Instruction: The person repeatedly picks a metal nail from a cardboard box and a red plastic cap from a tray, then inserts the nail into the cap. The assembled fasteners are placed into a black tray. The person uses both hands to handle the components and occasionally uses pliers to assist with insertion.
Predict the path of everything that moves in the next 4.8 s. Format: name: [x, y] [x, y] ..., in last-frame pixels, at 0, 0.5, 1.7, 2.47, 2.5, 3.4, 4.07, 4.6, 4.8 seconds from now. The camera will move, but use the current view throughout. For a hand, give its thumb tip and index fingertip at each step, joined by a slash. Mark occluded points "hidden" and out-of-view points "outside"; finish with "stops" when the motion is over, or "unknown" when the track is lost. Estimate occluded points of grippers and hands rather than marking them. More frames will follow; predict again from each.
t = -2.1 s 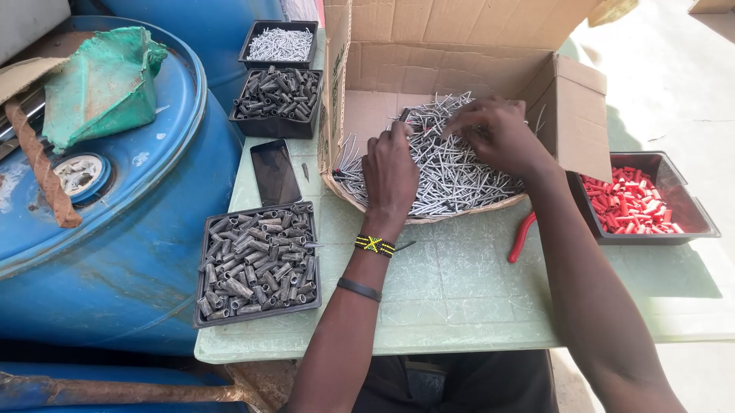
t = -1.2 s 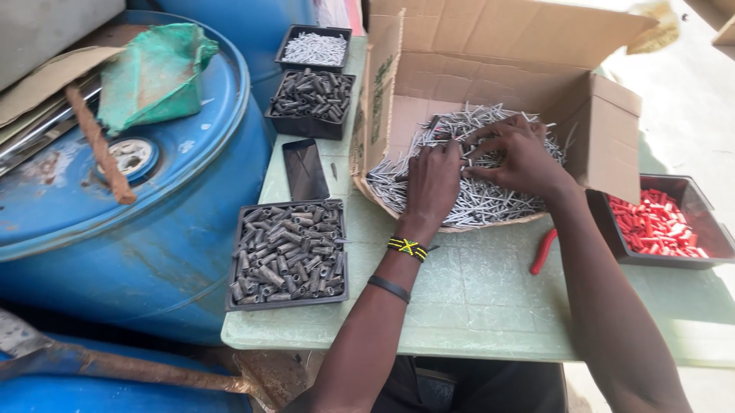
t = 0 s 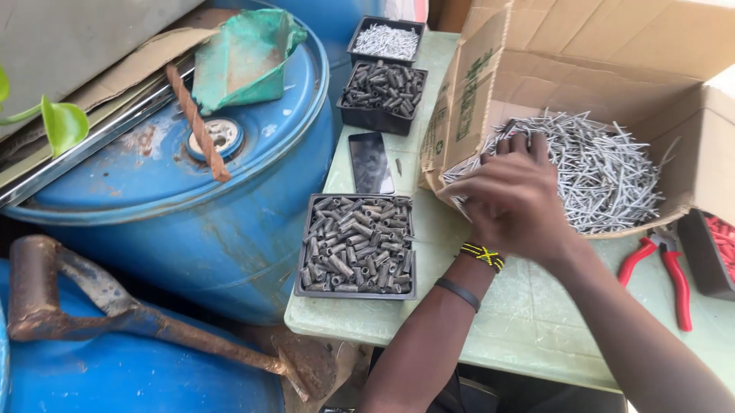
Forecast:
short dark gray tube: hidden hidden hidden hidden hidden hidden [552, 145] [396, 225] [357, 218]
left hand: [546, 158]/[540, 151] [552, 165]/[563, 146] [550, 175]/[540, 171] [491, 171]/[486, 165] [489, 171]/[485, 165] [519, 163]/[523, 160] [540, 142]/[544, 137] [546, 160]/[542, 160] [546, 164]/[539, 170]
right hand: [466, 195]/[453, 201] [566, 150]/[558, 128] [346, 228]/[343, 224] [521, 185]/[514, 150] [519, 186]/[516, 147] [557, 146]/[550, 142] [566, 144]/[568, 133] [398, 226]/[399, 220] [370, 218]/[369, 219]

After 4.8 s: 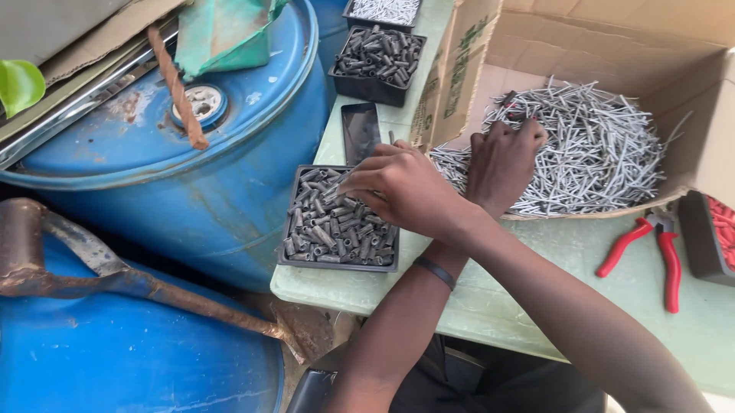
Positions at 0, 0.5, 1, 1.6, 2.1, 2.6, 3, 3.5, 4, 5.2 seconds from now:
wire bundle with black and red sleeves: [508, 101] [508, 101] [508, 101] [508, 101] [508, 101] [506, 104] [505, 107] [503, 111] [518, 93] [567, 101]
left hand: [540, 140]/[533, 146] [546, 139]/[547, 123] [543, 127]/[546, 114] [533, 153]/[538, 149] [512, 139]/[509, 129] [491, 160]/[487, 138] [489, 153]/[488, 138] [486, 145]/[493, 117] [518, 122]/[519, 91] [557, 120]/[564, 94]
right hand: [348, 193]/[346, 194] [540, 144]/[525, 142] [548, 155]/[544, 131] [374, 222]/[378, 217] [488, 150]/[490, 146] [501, 116]/[493, 97] [508, 125]/[494, 117] [512, 113]/[517, 112] [527, 98]/[527, 92] [566, 100]/[575, 89]

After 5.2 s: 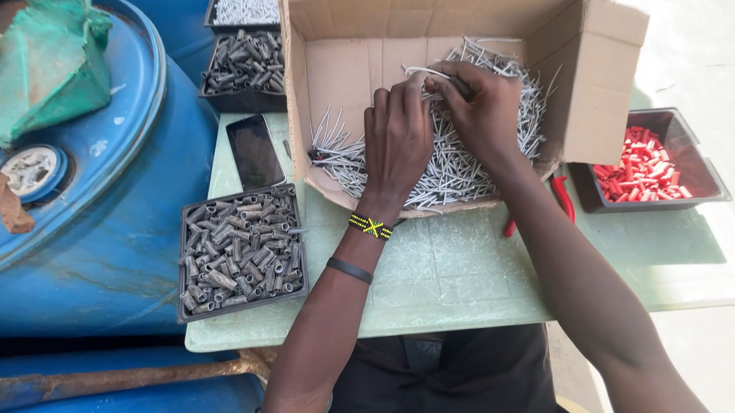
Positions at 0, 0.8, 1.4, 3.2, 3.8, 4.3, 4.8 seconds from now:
red plastic cap: hidden [428, 97] [402, 82] [692, 67] hidden hidden hidden
left hand: [426, 101]/[422, 75] [429, 102]/[419, 93] [397, 94]/[397, 90] [409, 124]/[420, 102] [402, 125]/[422, 104] [414, 123]/[419, 108] [411, 123]/[421, 103]
right hand: [427, 80]/[433, 67] [430, 84]/[433, 98] [465, 68]/[460, 81] [698, 74]/[692, 65] [527, 90]/[506, 56] [451, 120]/[423, 106] [450, 118]/[421, 97]

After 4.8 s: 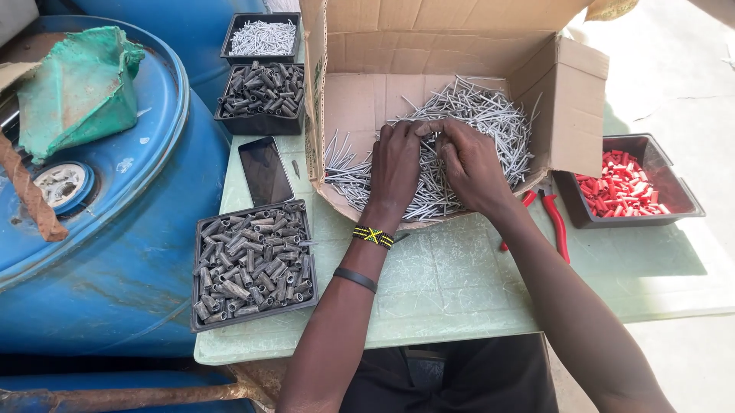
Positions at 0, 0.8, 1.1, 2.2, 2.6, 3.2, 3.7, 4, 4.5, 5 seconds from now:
short dark gray tube: hidden hidden hidden hidden hidden hidden hidden [429, 152] [294, 250] hidden
left hand: [412, 145]/[422, 127] [423, 138]/[420, 128] [425, 138]/[422, 129] [433, 127]/[427, 137] [428, 128]/[425, 135] [424, 143]/[424, 143] [423, 144]/[421, 140] [414, 151]/[417, 132] [433, 140]/[435, 132] [431, 141]/[431, 139]
right hand: [450, 139]/[424, 121] [447, 138]/[422, 123] [448, 138]/[423, 122] [456, 134]/[435, 128] [439, 136]/[438, 139] [661, 104]/[666, 85] [432, 153]/[408, 147] [432, 138]/[440, 107] [294, 270]/[273, 236] [247, 268]/[245, 256]

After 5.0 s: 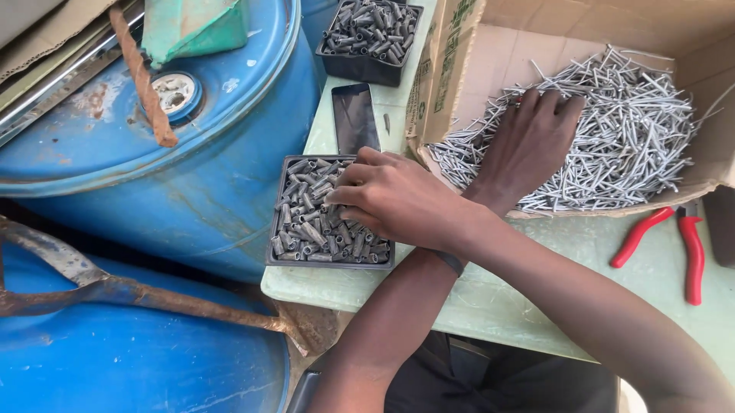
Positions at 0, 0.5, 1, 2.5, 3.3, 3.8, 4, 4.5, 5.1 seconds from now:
wire bundle with black and red sleeves: [432, 135] [432, 135] [432, 135] hidden hidden hidden hidden hidden [580, 69]
left hand: [567, 119]/[568, 116] [562, 106]/[570, 95] [563, 89]/[572, 73] [570, 114]/[573, 122] [588, 119]/[585, 102] [608, 117]/[606, 100] [586, 125]/[583, 112] [574, 128]/[571, 124] [568, 83]/[561, 76]
right hand: [341, 217]/[340, 203] [579, 70]/[568, 56] [588, 80]/[587, 70] [514, 98]/[510, 94] [433, 132]/[436, 125] [466, 99]/[468, 102] [469, 133]/[482, 137] [464, 138]/[457, 135] [573, 76]/[584, 48]

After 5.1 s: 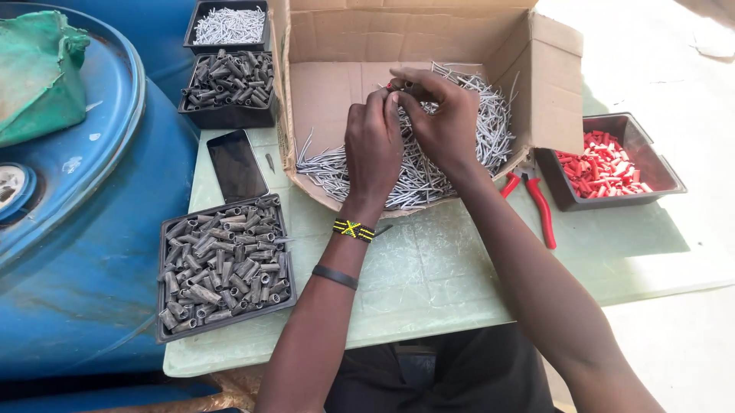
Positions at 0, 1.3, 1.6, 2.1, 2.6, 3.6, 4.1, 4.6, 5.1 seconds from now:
wire bundle with black and red sleeves: [396, 88] hidden hidden [401, 101] [406, 101] [405, 98] [402, 102] [403, 104] [403, 108]
left hand: [394, 100]/[392, 95] [401, 120]/[398, 123] [416, 110]/[407, 114] [411, 108]/[411, 112] [411, 101]/[411, 109] [403, 99]/[406, 107] [404, 100]/[406, 107] [403, 105]/[404, 108] [408, 115]/[403, 109]
right hand: [397, 94]/[394, 72] [240, 217]/[226, 216] [315, 194]/[301, 205] [408, 120]/[408, 86] [414, 114]/[420, 92] [416, 110]/[416, 91] [410, 125]/[411, 95] [412, 114]/[405, 90] [415, 122]/[407, 98]

